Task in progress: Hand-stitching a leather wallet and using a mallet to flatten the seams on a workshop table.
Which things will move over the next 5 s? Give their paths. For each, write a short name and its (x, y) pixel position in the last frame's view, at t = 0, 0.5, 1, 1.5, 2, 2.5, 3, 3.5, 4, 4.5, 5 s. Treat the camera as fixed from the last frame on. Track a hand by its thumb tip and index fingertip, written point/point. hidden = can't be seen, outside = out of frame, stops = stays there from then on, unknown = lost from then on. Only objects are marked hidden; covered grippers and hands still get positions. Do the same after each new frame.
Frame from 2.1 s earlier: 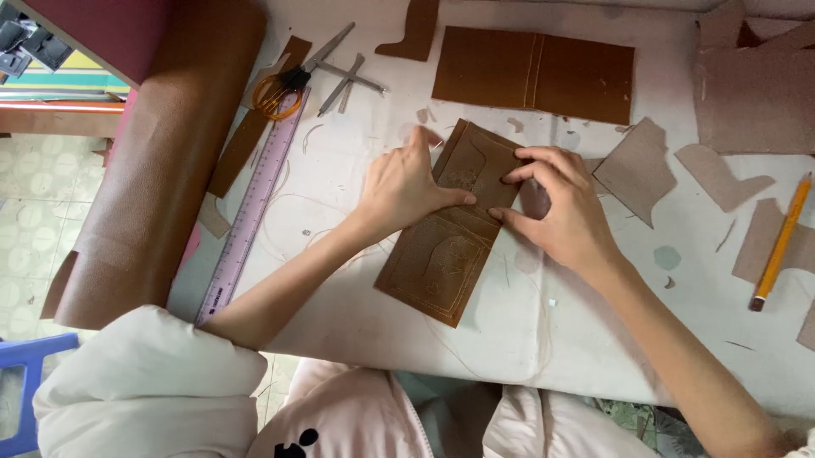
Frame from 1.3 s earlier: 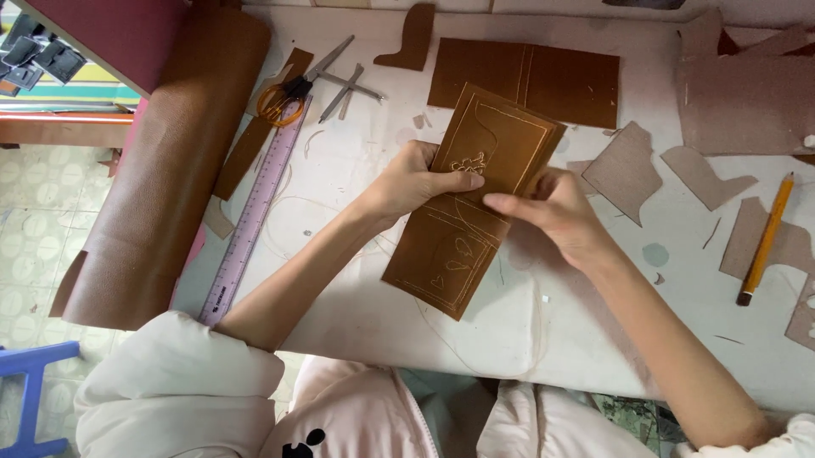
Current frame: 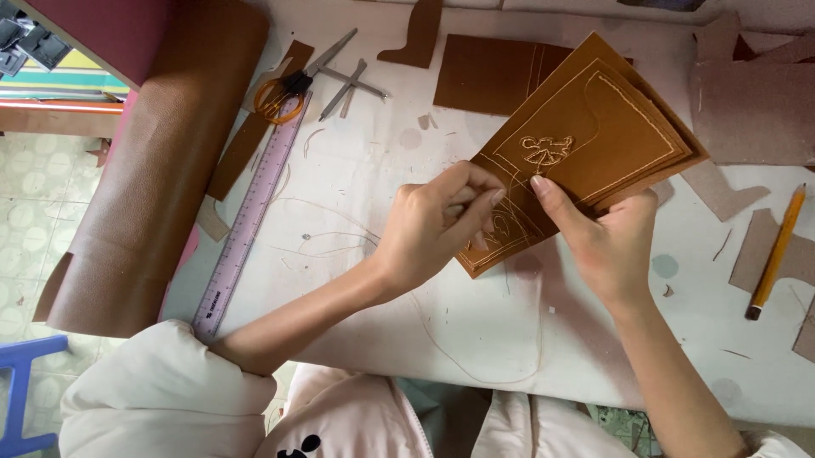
brown leather wallet with embroidered pockets: (560, 159) (550, 168) (510, 220) (505, 197) (519, 169) (717, 179) (554, 141) (511, 165) (513, 165) (555, 170) (592, 190)
needle with tan thread: (512, 186) (509, 183) (500, 187) (477, 175) (409, 142) (125, 77) (474, 142) (452, 134) (435, 128) (482, 149) (509, 193)
left hand: (494, 200)/(500, 194) (492, 196)/(497, 190) (485, 188)/(482, 182) (485, 186)/(497, 183) (391, 112)/(378, 98) (20, 4)/(22, 18) (452, 150)/(477, 135) (493, 190)/(501, 167) (430, 132)/(437, 131) (459, 164)/(476, 143) (492, 199)/(493, 199)
right hand: (532, 177)/(548, 188) (526, 171)/(555, 161) (516, 189)/(515, 188) (523, 187)/(518, 182) (512, 177)/(527, 142) (780, 107)/(781, 82) (548, 153)/(564, 109) (509, 167)/(509, 154) (515, 166)/(517, 163) (555, 160)/(535, 152) (570, 151)/(531, 165)

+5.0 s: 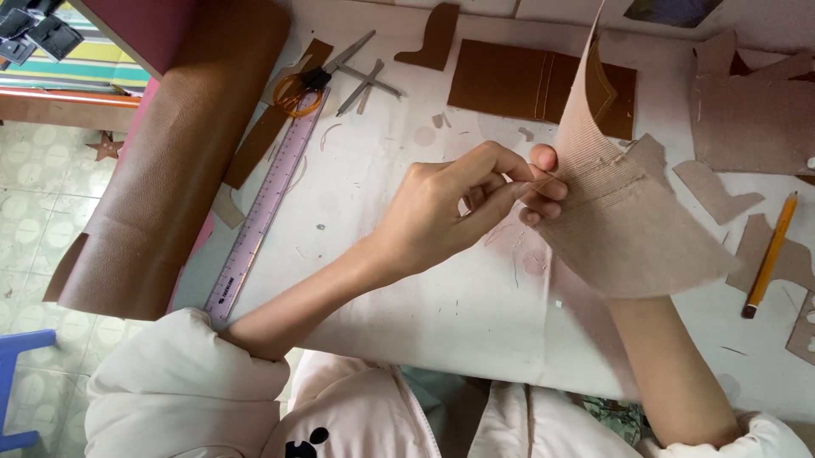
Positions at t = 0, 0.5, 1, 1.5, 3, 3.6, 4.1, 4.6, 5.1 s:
brown leather wallet with embroidered pockets: (609, 184) (605, 187) (548, 153) (547, 152) (552, 153) (539, 159) (558, 164) (591, 193) (588, 190)
needle with tan thread: (535, 182) (533, 181) (556, 203) (532, 208) (540, 216) (535, 213) (537, 181) (532, 189) (528, 185)
left hand: (519, 187)/(520, 186) (517, 187)/(514, 183) (495, 172)/(508, 182) (492, 172)/(502, 185) (491, 164)/(498, 191) (478, 171)/(489, 191) (518, 175)/(530, 181) (521, 194)/(522, 200) (516, 192)/(518, 199)
right hand: (588, 148)/(551, 160) (550, 134)/(526, 145) (532, 159)/(546, 168) (528, 167)/(538, 162) (529, 162)/(535, 160) (522, 170)/(529, 163) (548, 180)/(527, 170) (558, 167)/(528, 174) (549, 167)/(519, 175)

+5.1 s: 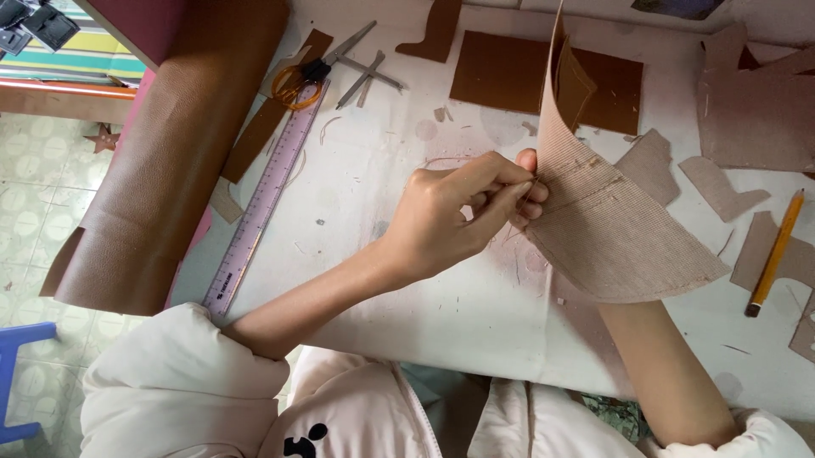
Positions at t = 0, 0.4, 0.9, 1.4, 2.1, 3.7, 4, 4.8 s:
brown leather wallet with embroidered pockets: (596, 184) (547, 157) (550, 155) (546, 151) (536, 156) (625, 124) (593, 210) (547, 222)
needle with tan thread: (536, 179) (508, 183) (617, 162) (525, 199) (497, 128) (67, 215) (474, 208) (511, 225)
left hand: (523, 186)/(526, 193) (505, 179)/(515, 186) (491, 168)/(506, 181) (465, 146)/(480, 147) (478, 121)/(480, 103) outside (456, 212)/(459, 185) (500, 255)/(507, 238)
right hand: (557, 161)/(525, 169) (526, 175)/(535, 181) (549, 159)/(559, 158) (538, 167)/(553, 175) (526, 169)/(542, 178) (630, 117)/(635, 103) (580, 199)/(550, 173) (535, 209)/(509, 189)

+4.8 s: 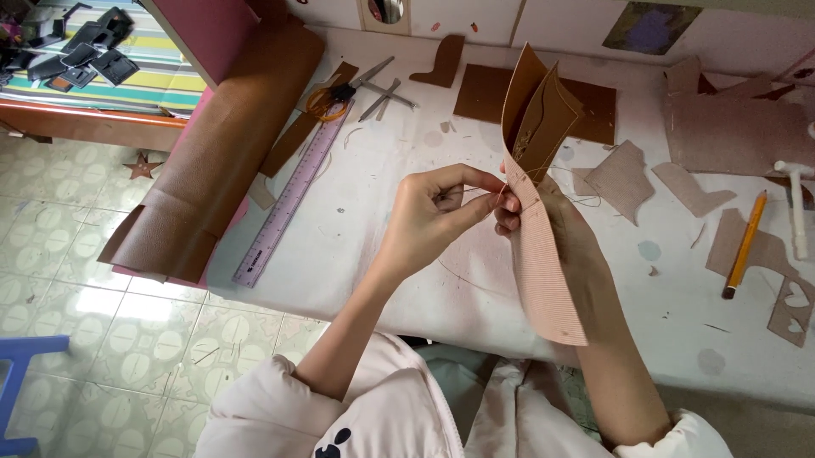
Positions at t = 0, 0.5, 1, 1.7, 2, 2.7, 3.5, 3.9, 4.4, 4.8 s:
brown leather wallet with embroidered pockets: (535, 197) (547, 184) (544, 155) (565, 147) (615, 138) (540, 169) (498, 182) (497, 181) (499, 185) (495, 192)
needle with tan thread: (503, 190) (404, 146) (360, 123) (512, 228) (434, 315) (452, 265) stops
left hand: (493, 203)/(498, 190) (392, 147)/(401, 137) (357, 134)/(357, 123) (511, 239)/(510, 239) (334, 319)/(344, 327) (326, 164)/(324, 126) (475, 154)/(467, 166) (474, 151)/(464, 164) (477, 150)/(465, 167) (485, 141)/(463, 166)
right hand: (524, 185)/(503, 173) (545, 187)/(529, 187) (541, 174)/(541, 168) (557, 160)/(562, 170) (615, 140)/(627, 192) (554, 146)/(557, 155) (519, 178)/(510, 203) (509, 185)/(507, 206) (498, 196)/(505, 208) (500, 215)/(493, 205)

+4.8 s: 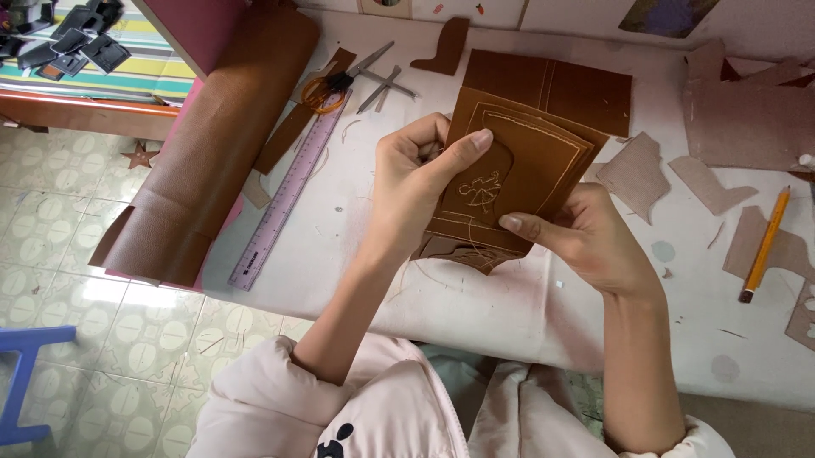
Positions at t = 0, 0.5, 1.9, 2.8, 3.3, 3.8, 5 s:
brown leather wallet with embroidered pockets: (499, 193) (503, 192) (553, 158) (525, 204) (553, 159) (577, 147) (570, 185)
needle with tan thread: (452, 271) (452, 271) (511, 187) (504, 189) (511, 174) (529, 176) (383, 144)
left hand: (488, 139)/(464, 166) (495, 137)/(471, 160) (503, 201)/(490, 218) (491, 199)/(492, 192) (501, 189)/(481, 208) (421, 135)/(444, 177) (357, 95)/(347, 87)
right hand: (504, 217)/(497, 206) (505, 217)/(506, 206) (543, 175)/(554, 176) (531, 195)/(529, 179) (542, 174)/(569, 208) (575, 158)/(582, 141) (577, 178)/(570, 163)

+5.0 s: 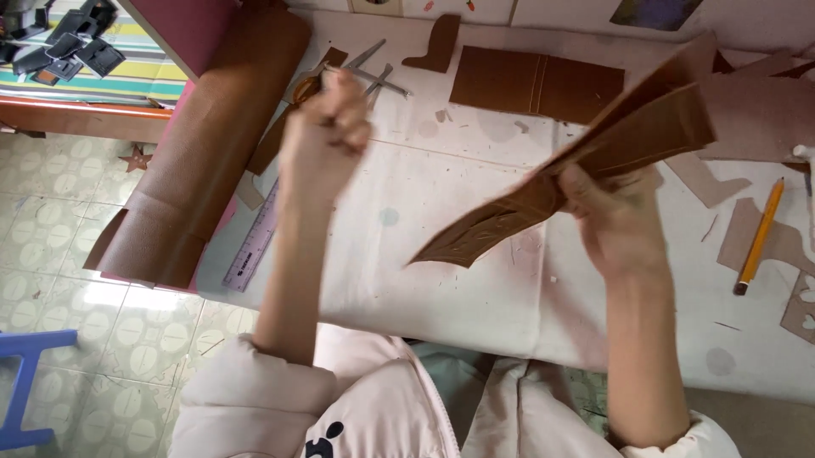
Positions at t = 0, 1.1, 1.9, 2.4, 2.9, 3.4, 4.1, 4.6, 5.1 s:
brown leather wallet with embroidered pockets: (560, 178) (666, 178) (630, 199) (632, 199) (612, 198) (547, 190) (533, 194) (536, 189) (542, 187)
needle with tan thread: (376, 141) (206, 149) (573, 196) (575, 195) (556, 192) (388, 216) stops
left hand: (348, 93)/(338, 84) (128, 104)/(124, 55) (552, 207)/(562, 198) (549, 207)/(561, 198) (527, 193)/(542, 196) (501, 196)/(506, 209) (500, 205)/(494, 217) (492, 203)/(503, 217) (507, 203)/(522, 200)
right hand: (566, 170)/(560, 156) (668, 173)/(651, 147) (587, 169)/(562, 167) (601, 166)/(561, 166) (577, 172)/(578, 161) (549, 181)/(561, 171) (549, 183)/(552, 174) (556, 179)/(556, 167) (558, 177)/(555, 161)

